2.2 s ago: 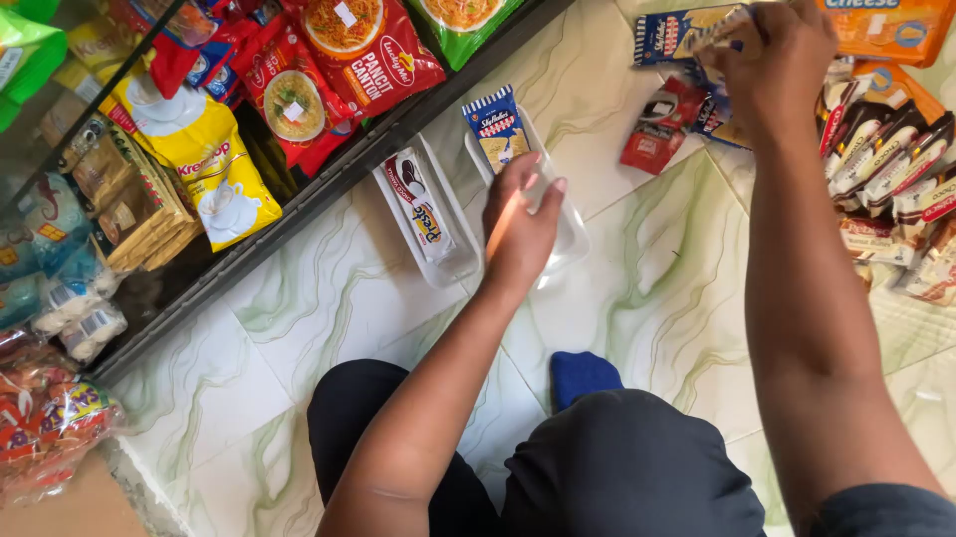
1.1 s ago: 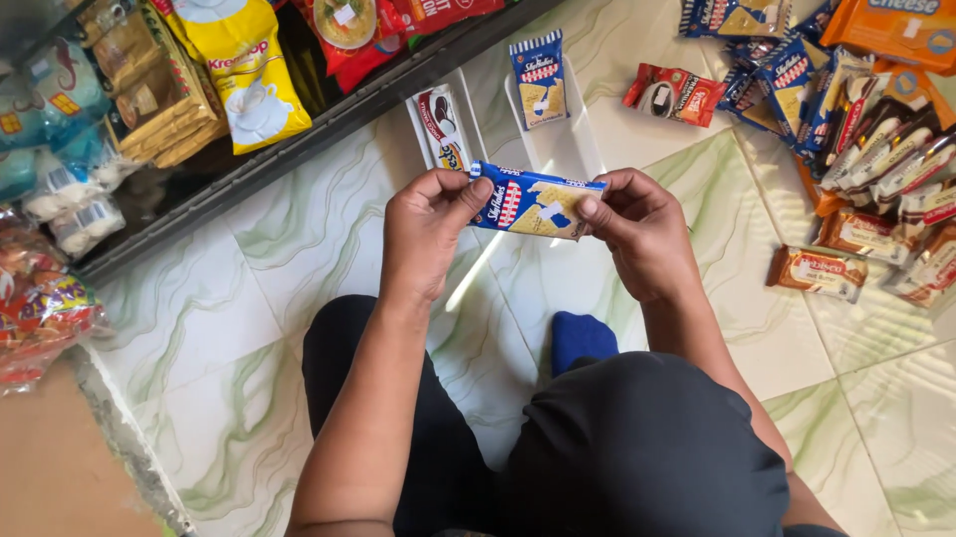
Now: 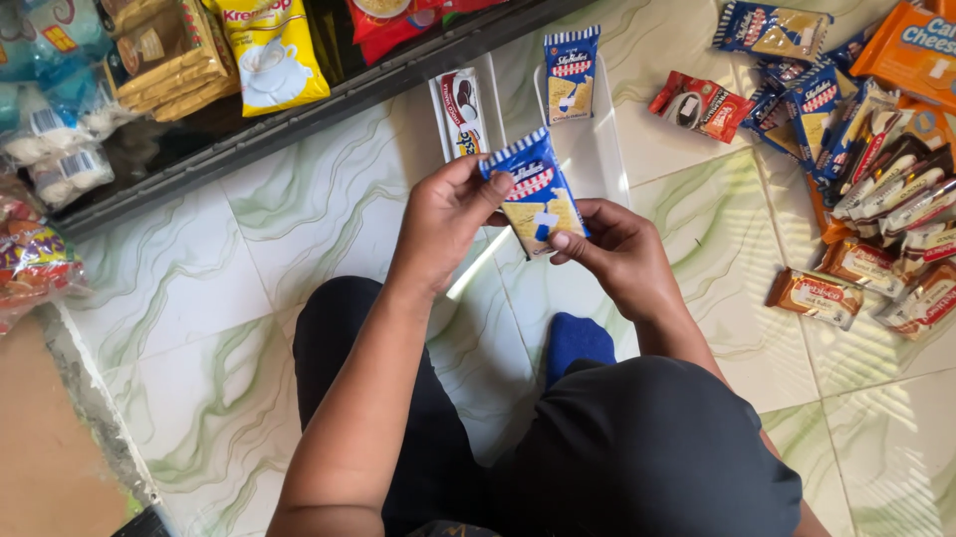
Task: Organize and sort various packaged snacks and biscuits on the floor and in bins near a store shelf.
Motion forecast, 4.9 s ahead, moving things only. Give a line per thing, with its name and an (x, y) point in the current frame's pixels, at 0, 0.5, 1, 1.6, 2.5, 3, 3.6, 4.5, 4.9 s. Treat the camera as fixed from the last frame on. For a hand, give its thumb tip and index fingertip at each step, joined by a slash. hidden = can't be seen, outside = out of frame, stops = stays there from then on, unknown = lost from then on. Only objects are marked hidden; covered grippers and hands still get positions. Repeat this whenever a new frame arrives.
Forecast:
blue SkyFlakes cracker packet: (533, 194) (506, 181) (521, 200) (508, 213) (508, 215) (576, 144) (597, 92) (573, 97) (574, 88)
left hand: (505, 176)/(514, 164) (467, 152)/(473, 156) (496, 167)/(501, 174) (507, 165)/(506, 158) (485, 165)/(478, 163) (545, 164)/(543, 150) (568, 108)/(560, 97) (562, 105)/(539, 66) (564, 102)/(533, 69)
right hand: (558, 235)/(553, 217) (556, 230)/(547, 245) (542, 225)/(539, 204) (531, 248)/(529, 233) (530, 248)/(526, 222) (589, 169)/(589, 150) (601, 102)/(616, 87) (585, 104)/(593, 80) (562, 108)/(594, 58)

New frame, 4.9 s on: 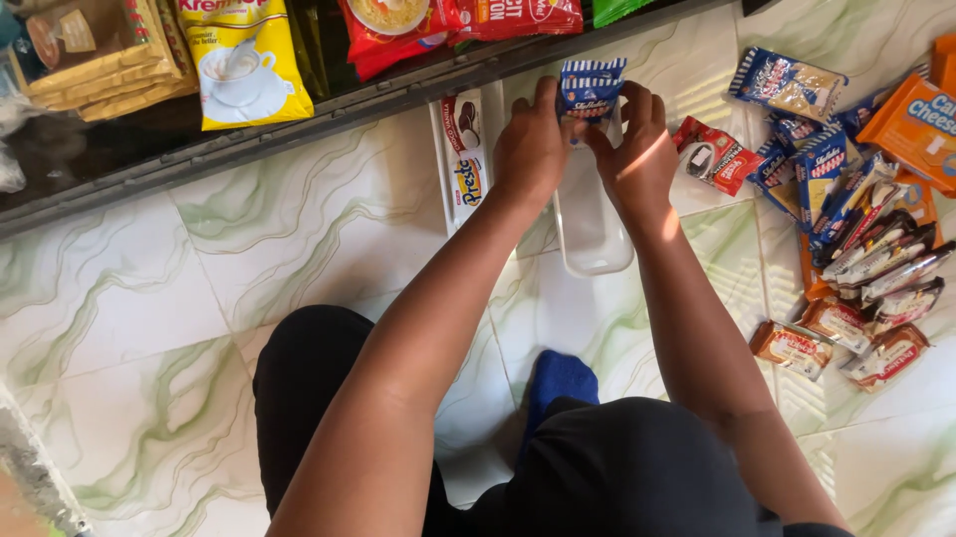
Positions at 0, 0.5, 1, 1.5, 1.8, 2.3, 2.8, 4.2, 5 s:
blue SkyFlakes cracker packet: (787, 85) (787, 85) (787, 85) (787, 85) (794, 64) (618, 178) (532, 246) (507, 266) (536, 271)
left hand: (580, 123)/(552, 83) (577, 132)/(554, 88) (582, 135)/(553, 89) (592, 116)/(574, 119) (662, 165)/(651, 114) (587, 155)/(583, 159) (511, 218)/(513, 217) (495, 228)/(494, 225) (527, 265)/(525, 254)
right hand: (579, 132)/(622, 85) (578, 143)/(628, 79) (582, 144)/(633, 76) (769, 95)/(797, 61) (773, 104)/(808, 37) (648, 205)/(669, 169) (571, 278)/(573, 268) (535, 296)/(553, 250) (558, 270)/(563, 248)

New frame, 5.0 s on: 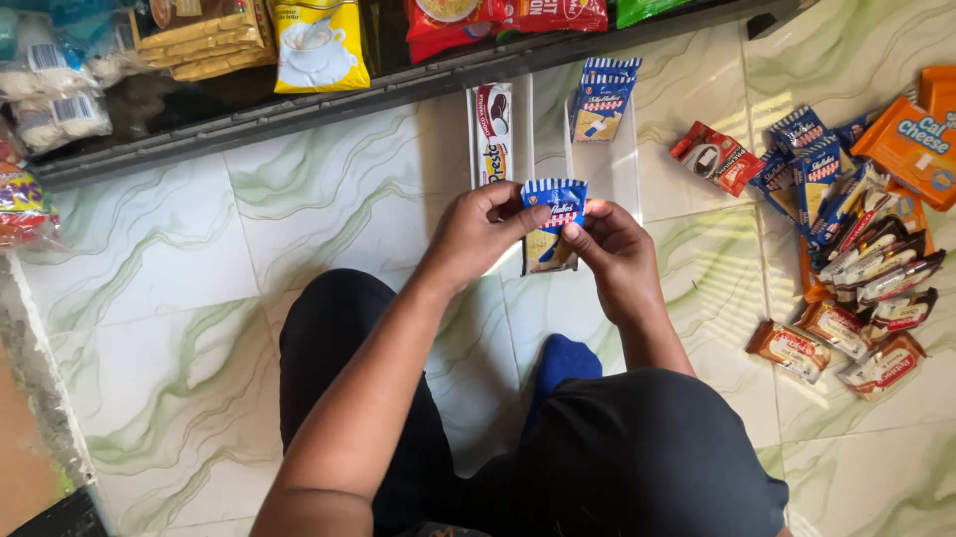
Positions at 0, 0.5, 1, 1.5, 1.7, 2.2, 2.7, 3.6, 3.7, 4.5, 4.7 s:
blue SkyFlakes cracker packet: (551, 227) (552, 231) (545, 228) (560, 192) (567, 191) (580, 188) (613, 100) (590, 106) stops
left hand: (545, 213)/(542, 209) (550, 205)/(547, 205) (550, 189)/(547, 195) (553, 199)/(551, 207) (556, 216)/(553, 197) (562, 218)/(556, 195) (599, 108)/(588, 98) (579, 104)/(568, 76) (581, 101)/(570, 72) (578, 108)/(559, 73) (601, 101)/(588, 77)
right hand: (572, 226)/(576, 209) (590, 204)/(593, 208) (574, 194)/(577, 195) (579, 196)/(577, 186) (586, 192)/(581, 182) (594, 198)/(593, 179) (629, 112)/(643, 89) (596, 130)/(625, 96) (593, 131)/(626, 96) (588, 134)/(631, 93) (597, 140)/(647, 101)

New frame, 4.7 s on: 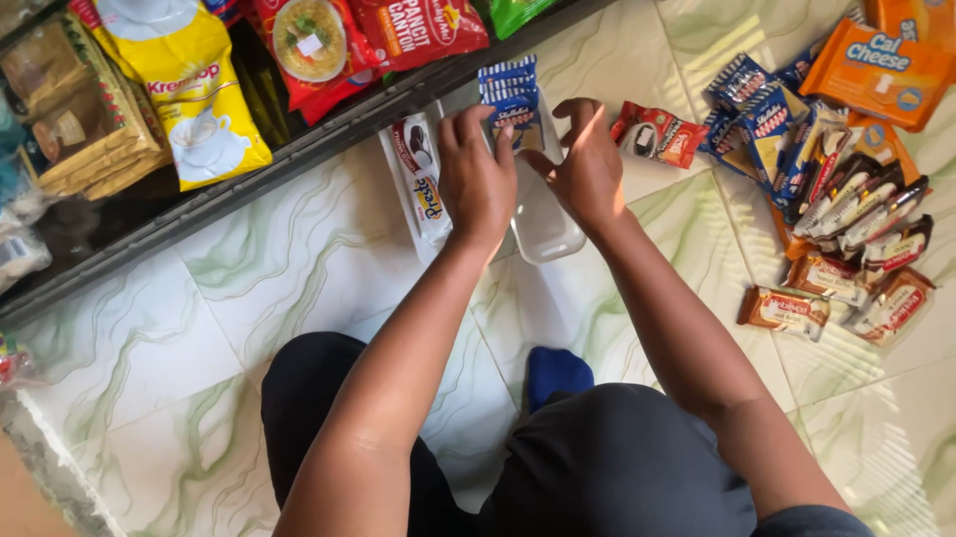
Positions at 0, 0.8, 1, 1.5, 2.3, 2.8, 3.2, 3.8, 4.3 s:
blue SkyFlakes cracker packet: (768, 131) (778, 142) (717, 195) (591, 268) (532, 253) (507, 256) (497, 248) (495, 249) (497, 237)
left hand: (511, 128)/(489, 110) (668, 231)/(661, 206) (672, 259)/(657, 199) (594, 281)/(573, 241) (506, 216)/(504, 223) (510, 206)/(521, 198) (471, 195)/(497, 179) (472, 197)/(500, 191) (459, 205)/(473, 208)
right hand: (527, 160)/(562, 112) (728, 158)/(793, 104) (675, 201)/(760, 137) (619, 221)/(603, 226) (548, 260)/(541, 246) (532, 304)/(517, 265) (533, 287)/(530, 279) (531, 298)/(530, 290) (536, 272)/(535, 273)

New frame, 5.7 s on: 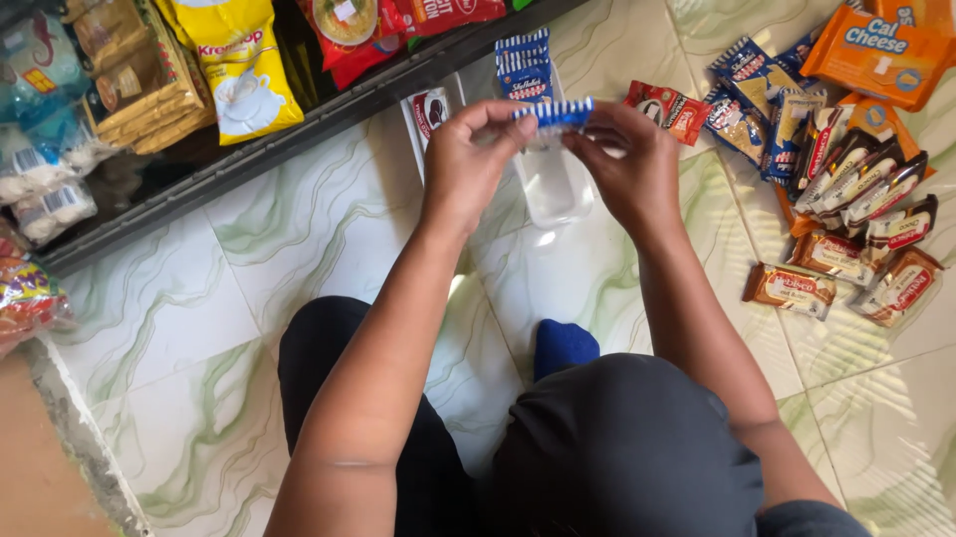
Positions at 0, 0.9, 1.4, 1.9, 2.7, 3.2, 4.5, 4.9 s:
blue SkyFlakes cracker packet: (550, 122) (531, 107) (530, 120) (541, 116) stops
blue SkyFlakes cracker packet: (790, 136) (790, 136) (790, 136) (790, 136) (797, 136) (670, 175) (532, 203) (523, 214)
left hand: (530, 122)/(527, 114) (520, 102)/(497, 74) (515, 111)/(490, 81) (517, 119)/(488, 86) (719, 169)/(707, 174) (658, 167)/(659, 143) (503, 160)/(505, 168) (515, 178)/(506, 174)
right hand: (568, 139)/(580, 114) (547, 117)/(558, 81) (543, 130)/(561, 74) (552, 130)/(577, 71) (797, 146)/(810, 144) (738, 199)/(746, 175) (573, 224)/(582, 234) (539, 237)/(539, 223)

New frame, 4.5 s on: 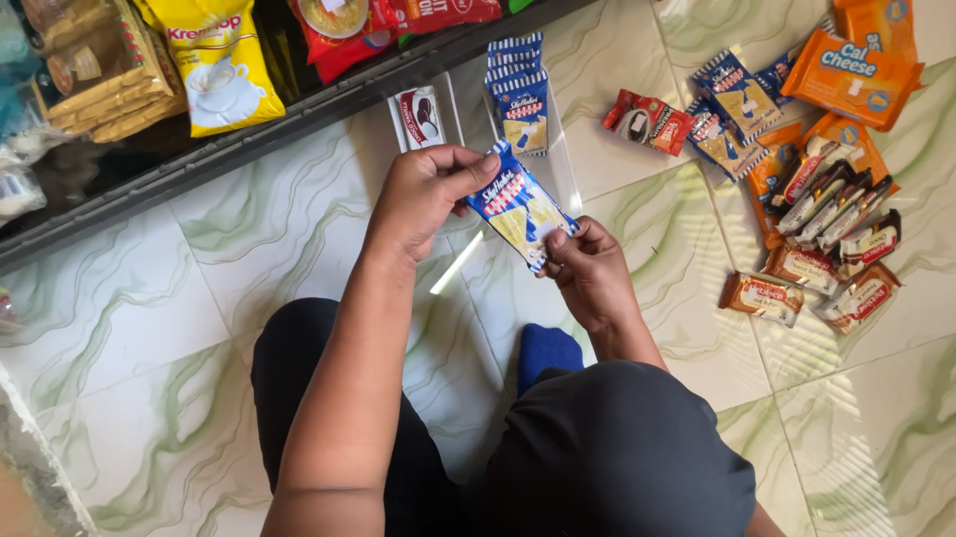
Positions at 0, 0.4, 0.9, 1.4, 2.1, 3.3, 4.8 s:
blue SkyFlakes cracker packet: (518, 207) (509, 218) (539, 237) (537, 216) (537, 235) (553, 169) (528, 121)
left hand: (491, 162)/(492, 170) (504, 181)/(494, 177) (527, 211)/(522, 202) (535, 201)/(529, 191) (537, 200)/(530, 191) (545, 163)/(542, 145) (510, 141)/(493, 119)
right hand: (559, 229)/(567, 240) (524, 242)/(523, 227) (553, 221)/(555, 202) (554, 209)/(559, 207) (566, 205)/(568, 197) (573, 163)/(580, 144) (530, 151)/(553, 72)

